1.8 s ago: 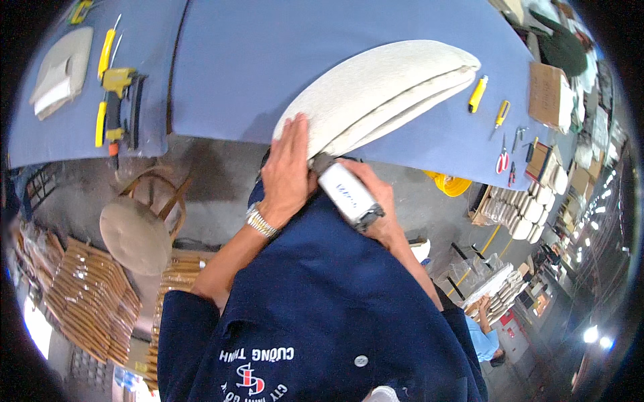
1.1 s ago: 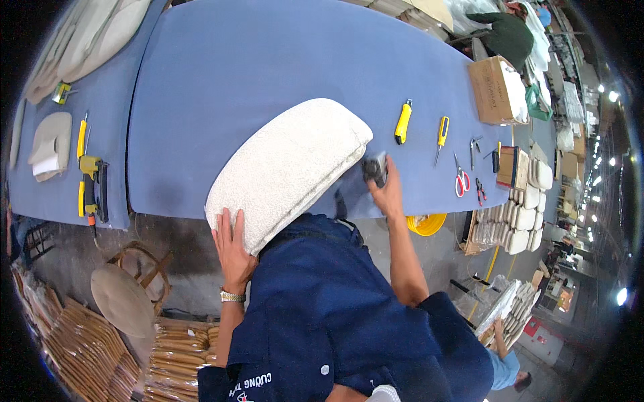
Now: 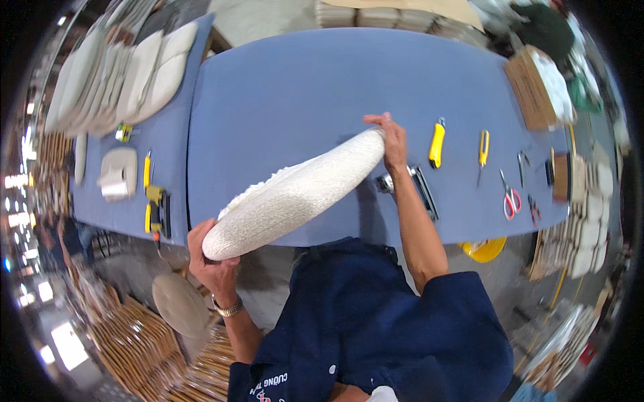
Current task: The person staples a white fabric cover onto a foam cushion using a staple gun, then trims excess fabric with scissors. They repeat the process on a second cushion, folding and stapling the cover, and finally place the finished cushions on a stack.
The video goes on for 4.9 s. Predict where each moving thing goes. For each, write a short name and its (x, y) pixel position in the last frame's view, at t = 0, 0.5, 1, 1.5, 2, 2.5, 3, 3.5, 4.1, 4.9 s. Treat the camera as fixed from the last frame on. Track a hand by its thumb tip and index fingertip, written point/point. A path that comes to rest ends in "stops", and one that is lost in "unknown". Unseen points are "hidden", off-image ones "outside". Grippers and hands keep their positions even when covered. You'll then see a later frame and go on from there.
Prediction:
cream fabric-covered cushion: (297, 196) (311, 155) (349, 110) (302, 170) (331, 173) (324, 172) (304, 164) (323, 161) (345, 161) (346, 161)
yellow utility knife: (437, 144) (437, 144) (437, 144) (442, 135) (431, 141) (357, 141) (330, 150) (364, 112) (363, 107) (363, 100)
left hand: (241, 254)/(210, 222) (249, 206)/(184, 164) (345, 187)/(334, 167) (293, 152)/(273, 155) (340, 129)/(308, 116) (323, 100)/(299, 74) (275, 102)/(274, 107) (305, 83)/(298, 87) (326, 81)/(324, 90) (327, 81)/(326, 88)
right hand: (385, 116)/(367, 123) (375, 119)/(361, 110) (428, 113)/(396, 112) (414, 139)/(425, 137) (427, 134)/(431, 134) (345, 126)/(341, 130) (320, 143)/(315, 149) (360, 97)/(354, 103) (345, 93)/(354, 99) (338, 90)/(352, 98)

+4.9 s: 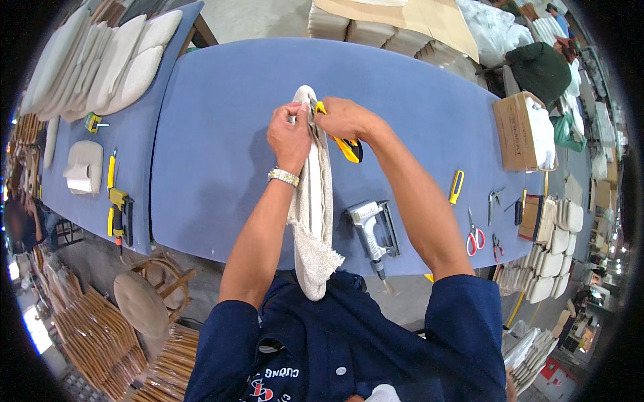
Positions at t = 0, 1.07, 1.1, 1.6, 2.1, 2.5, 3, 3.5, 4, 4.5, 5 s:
cream fabric-covered cushion: (313, 195) (308, 198) (309, 199) (301, 198) (296, 194) (295, 193) (296, 193) (293, 193) (309, 203) (305, 205) (305, 198)
yellow utility knife: (340, 136) (341, 187) (341, 187) (326, 189) (334, 165) (327, 166) (331, 170) (332, 192) (334, 238) (360, 227) (338, 232)
cream fabric strip: hidden hidden hidden hidden hidden hidden hidden hidden (270, 124) (286, 170) (290, 172)
left hand: (304, 105)/(302, 113) (297, 114)/(297, 124) (297, 117)/(298, 126) (311, 125)/(296, 119) (284, 112)/(293, 114) (283, 114)/(291, 115) (286, 114)/(294, 116) (281, 112)/(290, 114) (266, 128)/(280, 133) (317, 179)/(293, 191) (304, 177)/(290, 194)
right hand: (315, 118)/(328, 126) (325, 172)/(334, 171) (325, 173)/(334, 170) (315, 170)/(325, 168) (321, 146)/(326, 150) (311, 147)/(319, 148) (314, 153)/(323, 159) (313, 176)/(322, 186) (323, 226)/(330, 220) (355, 211)/(359, 213) (333, 221)/(338, 214)

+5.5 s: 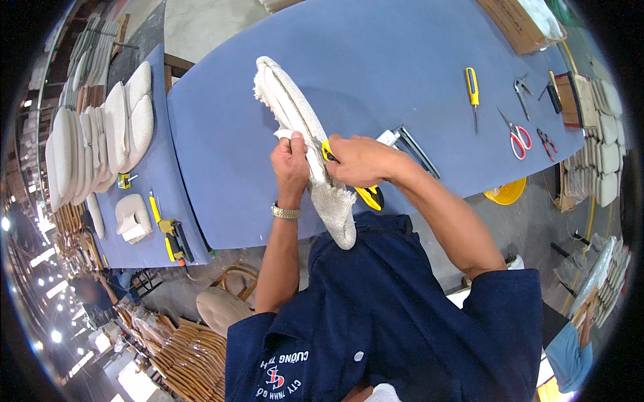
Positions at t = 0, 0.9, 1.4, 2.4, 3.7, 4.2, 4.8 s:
yellow utility knife: (352, 176) (381, 235) (394, 216) (364, 218) (366, 235) (377, 249) (381, 259)
cream fabric strip: (286, 136) (311, 180) (313, 218) (286, 185) (305, 188) (299, 169) (296, 167)
left hand: (297, 132)/(303, 151) (324, 173)/(320, 163) (333, 222)/(324, 213) (294, 166)/(289, 175) (317, 185)/(313, 186) (313, 174)/(313, 177) (309, 174)/(313, 179)
right hand: (332, 165)/(344, 157) (362, 231)/(370, 218) (378, 209)/(386, 199) (347, 208)/(358, 195) (353, 228)/(364, 215) (357, 245)/(370, 228) (363, 256)/(373, 240)

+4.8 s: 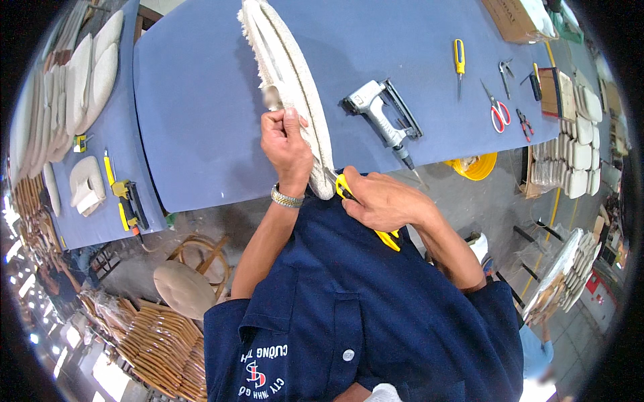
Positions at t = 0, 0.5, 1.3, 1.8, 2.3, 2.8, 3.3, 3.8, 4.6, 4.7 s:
cream fabric-covered cushion: (292, 94) (287, 96) (291, 92) (281, 99) (243, 123) stops
yellow utility knife: (366, 211) (354, 191) (354, 184) (371, 182) (426, 79) stops
cream fabric strip: (274, 103) (265, 100) (275, 100) (261, 116) (222, 151) (258, 211) (275, 219) (360, 229) hidden hidden
left hand: (288, 110)/(292, 117) (276, 110)/(280, 116) (286, 108)/(289, 114) (257, 114)/(262, 123) (218, 148)/(223, 152) (243, 233)/(238, 228) (266, 224)/(272, 217) (330, 246)/(341, 231) (510, 240)/(504, 216) (560, 305)/(526, 277)
right hand: (348, 206)/(357, 190) (337, 179)/(349, 165) (337, 172)/(351, 162) (353, 174)/(360, 163) (428, 98)/(431, 81) (262, 202)/(248, 189) (269, 230)/(269, 198) (364, 231)/(362, 228) (416, 128)/(417, 119) (377, 129)/(379, 109)

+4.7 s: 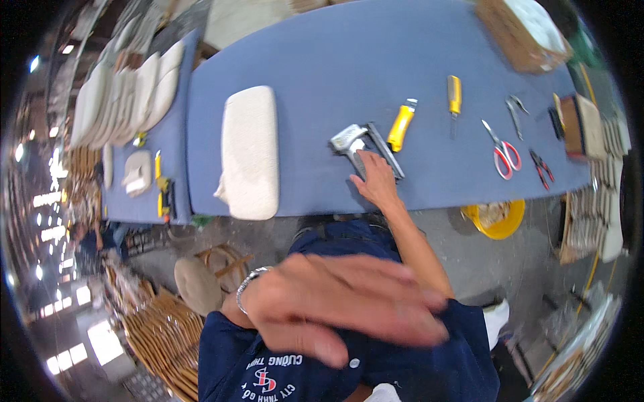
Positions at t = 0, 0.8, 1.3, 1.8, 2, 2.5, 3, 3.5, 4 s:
cream fabric-covered cushion: (250, 153) (250, 153) (224, 136) (266, 113) (268, 115) (269, 112) (281, 94) (284, 110) (235, 108)
silver pneumatic staple gun: (364, 151) (405, 132) stops
left hand: (341, 362)/(395, 327) (132, 302)/(139, 303) (109, 272)/(100, 225) (256, 165)/(251, 144) (263, 169)/(253, 144) (261, 161)/(252, 136) (263, 166)/(260, 144) (264, 165)/(254, 140) (246, 139)/(242, 109)
right hand: (361, 171)/(362, 152) (328, 148)/(341, 133) (228, 134)/(239, 117) (294, 90)/(275, 85) (293, 101)/(269, 86) (267, 98)/(264, 87) (218, 146)/(223, 135) (305, 54)/(312, 36) (237, 94)/(244, 42)

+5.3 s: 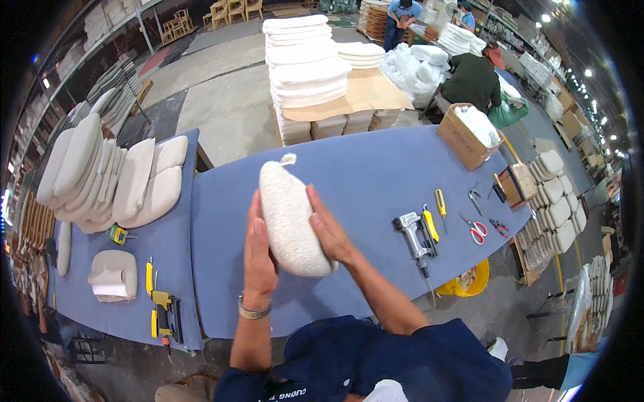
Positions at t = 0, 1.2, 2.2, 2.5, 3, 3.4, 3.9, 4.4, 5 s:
cream fabric-covered cushion: (292, 221) (299, 282) (315, 289) (317, 282) (315, 256) (295, 245) (341, 255) (352, 261) (327, 236)
left hand: (264, 219)/(259, 192) (238, 294)/(235, 290) (248, 289)/(250, 289) (249, 282)/(254, 285) (209, 253)/(237, 259) (338, 299)/(312, 288) (325, 260)/(309, 226) (310, 246)/(310, 222) (325, 259)/(312, 242)
right hand: (311, 217)/(310, 187) (363, 234)/(367, 242) (380, 256)/(383, 260) (385, 248)/(382, 254) (402, 236)/(385, 233) (362, 240)/(358, 243) (334, 192)/(315, 204) (342, 220)/(322, 210) (331, 231)/(346, 211)

